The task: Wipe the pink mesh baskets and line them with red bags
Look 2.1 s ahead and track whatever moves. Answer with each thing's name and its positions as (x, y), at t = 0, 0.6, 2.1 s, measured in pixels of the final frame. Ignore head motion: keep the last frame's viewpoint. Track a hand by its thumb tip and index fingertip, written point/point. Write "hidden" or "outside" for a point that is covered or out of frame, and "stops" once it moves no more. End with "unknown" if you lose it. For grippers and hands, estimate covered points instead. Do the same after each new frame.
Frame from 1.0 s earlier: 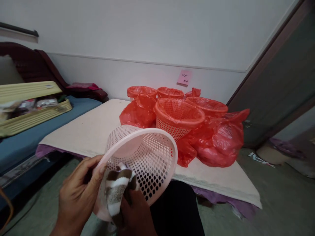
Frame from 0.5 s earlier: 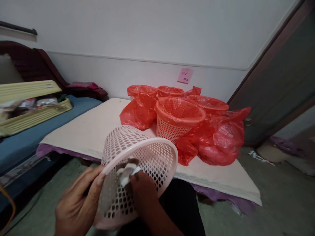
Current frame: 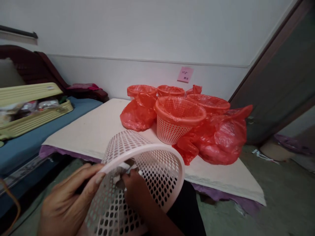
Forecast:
pink mesh basket: (135, 178) (127, 183) (150, 177)
brown and white striped cloth: (125, 173) (109, 197) (166, 161)
left hand: (101, 174)/(102, 167) (97, 156)/(95, 151) (123, 184)/(124, 173)
right hand: (126, 188)/(124, 183) outside/(107, 209) (172, 153)/(167, 149)

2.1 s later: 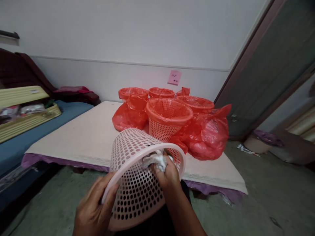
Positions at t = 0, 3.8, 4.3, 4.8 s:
brown and white striped cloth: (157, 161) hidden hidden (127, 169)

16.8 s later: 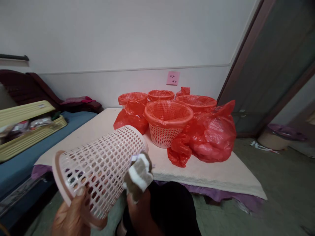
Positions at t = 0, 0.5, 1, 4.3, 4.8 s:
pink mesh basket: (101, 170) (105, 159) (108, 154) (90, 173) (94, 164)
brown and white striped cloth: hidden hidden (133, 163) (120, 161) (102, 192)
left hand: (87, 182)/(89, 176) (106, 170)/(108, 166) (119, 201)/(116, 180) (76, 180)/(85, 177) unknown

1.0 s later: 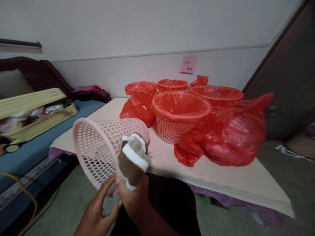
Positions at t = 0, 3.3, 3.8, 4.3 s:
pink mesh basket: (108, 147) (88, 165) (92, 157) (96, 149)
brown and white striped cloth: (133, 159) (122, 154) (101, 185) (126, 160)
left hand: (118, 196)/(116, 175) (72, 173)/(83, 168) unknown
right hand: (119, 173)/(119, 168) (123, 172)/(121, 160) (85, 221)/(88, 191) (115, 175)/(115, 165)

